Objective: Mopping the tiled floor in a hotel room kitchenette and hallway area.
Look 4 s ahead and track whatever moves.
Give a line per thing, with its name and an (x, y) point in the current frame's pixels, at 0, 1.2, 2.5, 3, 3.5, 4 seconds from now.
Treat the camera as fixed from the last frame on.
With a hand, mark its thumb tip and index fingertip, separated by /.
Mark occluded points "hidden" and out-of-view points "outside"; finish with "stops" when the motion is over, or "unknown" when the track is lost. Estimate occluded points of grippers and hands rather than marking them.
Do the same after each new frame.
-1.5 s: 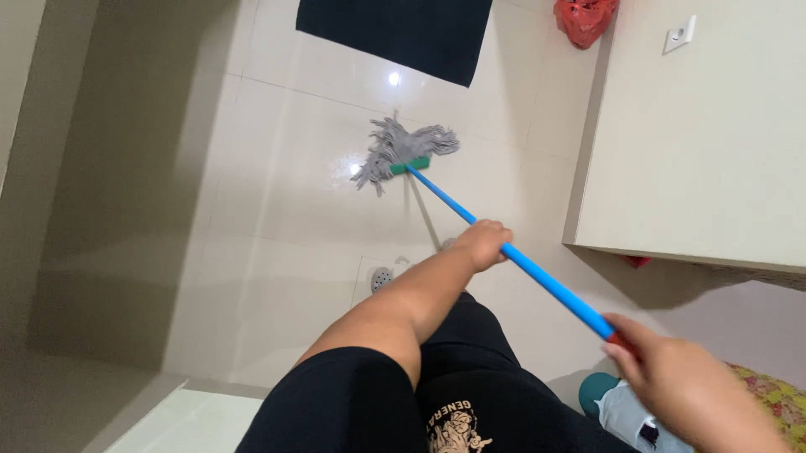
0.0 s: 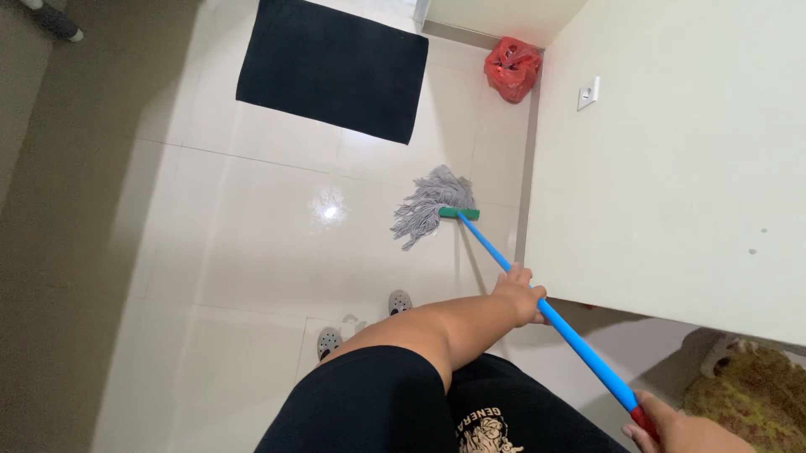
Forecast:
blue-handled string mop: (501, 260) (209, 332) (419, 261) (313, 342) (343, 374) (525, 359)
left hand: (550, 325)/(540, 297) (295, 334)/(278, 319) (456, 294)/(449, 285) (339, 336)/(330, 331) (334, 336)/(323, 327) (497, 367)/(486, 350)
right hand: (626, 428)/(641, 405) (355, 335)/(341, 314) (554, 393)/(550, 369) (459, 428)/(457, 421) (457, 437)/(436, 423) outside

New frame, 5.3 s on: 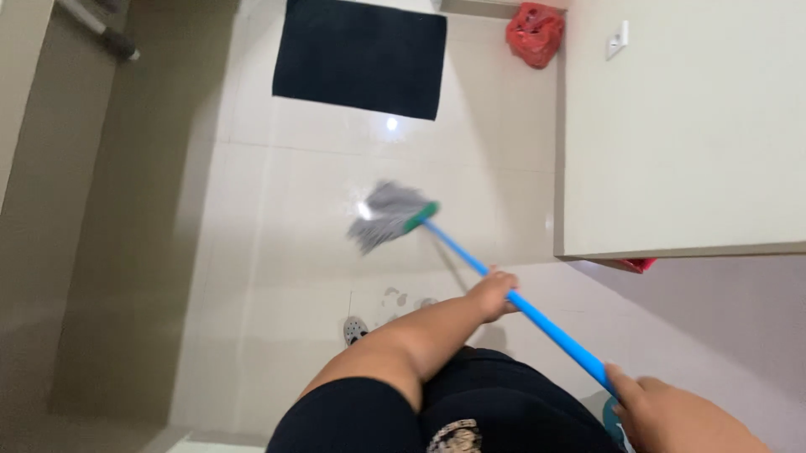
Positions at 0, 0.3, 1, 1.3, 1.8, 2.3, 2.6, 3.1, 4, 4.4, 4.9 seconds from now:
blue-handled string mop: (476, 266) (478, 256) (296, 355) (261, 390) (315, 348) (361, 317) (259, 409) outside outside outside (142, 395)
left hand: (517, 309)/(512, 293) (525, 297)/(519, 282) (373, 342)/(359, 349) (334, 366)/(320, 361) (383, 340)/(370, 334) (396, 351)/(384, 342) (334, 379)/(326, 375) (222, 435)/(191, 434) outside outside outside
right hand: (620, 409)/(615, 374) (610, 400)/(617, 355) (423, 404)/(400, 368) (357, 389)/(350, 378) (471, 385)/(446, 349) (567, 268)/(538, 258) (358, 420)/(348, 377) outside/(199, 452) outside (74, 452)/(53, 446) (231, 339)/(219, 315)

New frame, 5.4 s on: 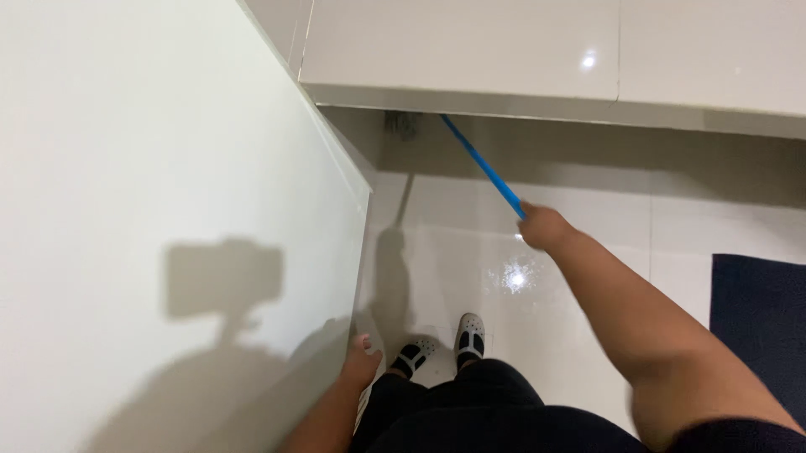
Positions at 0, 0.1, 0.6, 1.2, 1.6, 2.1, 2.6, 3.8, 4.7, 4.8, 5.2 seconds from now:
blue-handled string mop: (472, 151) (448, 150) (485, 227) (518, 368) (513, 380) (444, 325) (437, 256) outside (605, 424) (616, 419) (605, 438)
left hand: (381, 351)/(366, 335) (367, 365)/(351, 350) (365, 323)/(353, 309) (422, 326)/(416, 312) (424, 336)/(417, 324) (403, 339)/(398, 328) (378, 336)/(374, 327) outside (554, 438)/(574, 423) (540, 410)/(561, 388) (530, 356)/(544, 335)
right hand: (525, 224)/(526, 202) (489, 217)/(490, 196) (610, 345)/(594, 306) outside outside outside (496, 374)/(496, 346) outside outside outside outside

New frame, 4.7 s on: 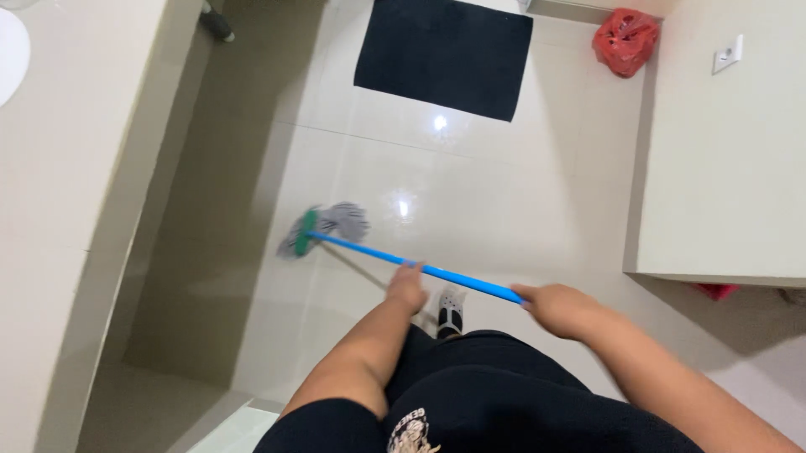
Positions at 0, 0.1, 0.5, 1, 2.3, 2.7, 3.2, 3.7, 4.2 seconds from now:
blue-handled string mop: (395, 259) (374, 264) (419, 251) (585, 241) (651, 162) (753, 249) (700, 270) (477, 270) (580, 287)
left hand: (426, 292)/(418, 266) (400, 302)/(385, 273) (350, 303)/(337, 280) (367, 246)/(360, 227) (403, 229)/(395, 206) (572, 251)/(580, 220) (494, 304)/(490, 269) (494, 300)/(499, 264) (600, 315)/(604, 307)
right hand: (522, 306)/(513, 292) (494, 297)/(494, 288) (558, 300)/(573, 304) (708, 374)/(723, 396) (697, 262)/(688, 261) outside outside (605, 344)/(596, 345) outside/(732, 405)

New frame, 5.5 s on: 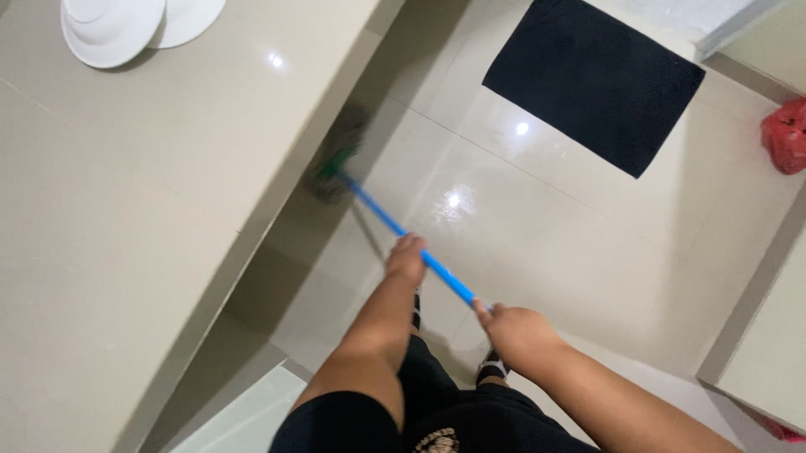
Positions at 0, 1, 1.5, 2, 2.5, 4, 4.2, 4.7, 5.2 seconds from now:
blue-handled string mop: (395, 226) (472, 190) (516, 224) hidden hidden outside outside outside outside
left hand: (422, 260)/(424, 244) (466, 233)/(448, 204) (464, 330)/(454, 306) (509, 357)/(501, 355) (495, 351)/(490, 351) outside outside outside outside
right hand: (502, 329)/(479, 295) (542, 270)/(536, 252) (624, 328)/(624, 307) unknown

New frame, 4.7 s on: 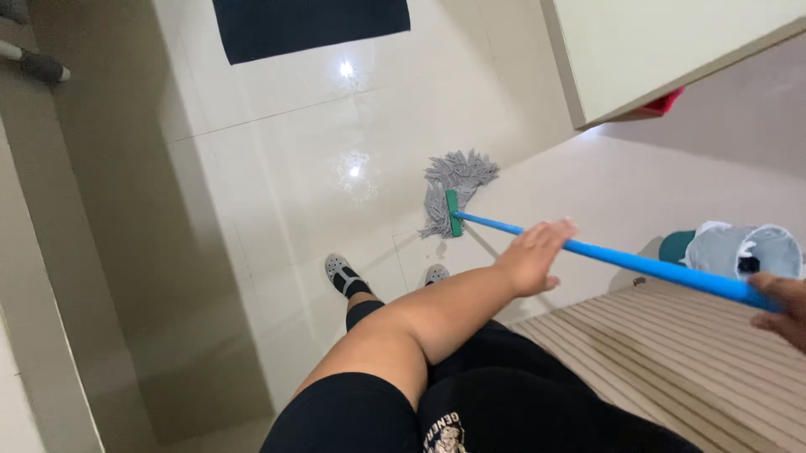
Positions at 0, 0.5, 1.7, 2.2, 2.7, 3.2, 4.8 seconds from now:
blue-handled string mop: (567, 244) (446, 241) (553, 200) (569, 167) outside (592, 42) outside
left hand: (557, 282)/(572, 228) (489, 261)/(489, 250) (541, 252)/(545, 222) (340, 258)/(331, 238) (305, 225)/(299, 215) (317, 173)/(306, 170) (344, 213)/(336, 209)
right hand: (748, 320)/(742, 290) (625, 306)/(624, 282) (642, 309)/(643, 303) (661, 271)/(664, 256) (530, 72)/(534, 59) (703, 119)/(690, 118) (599, 25)/(589, 23)

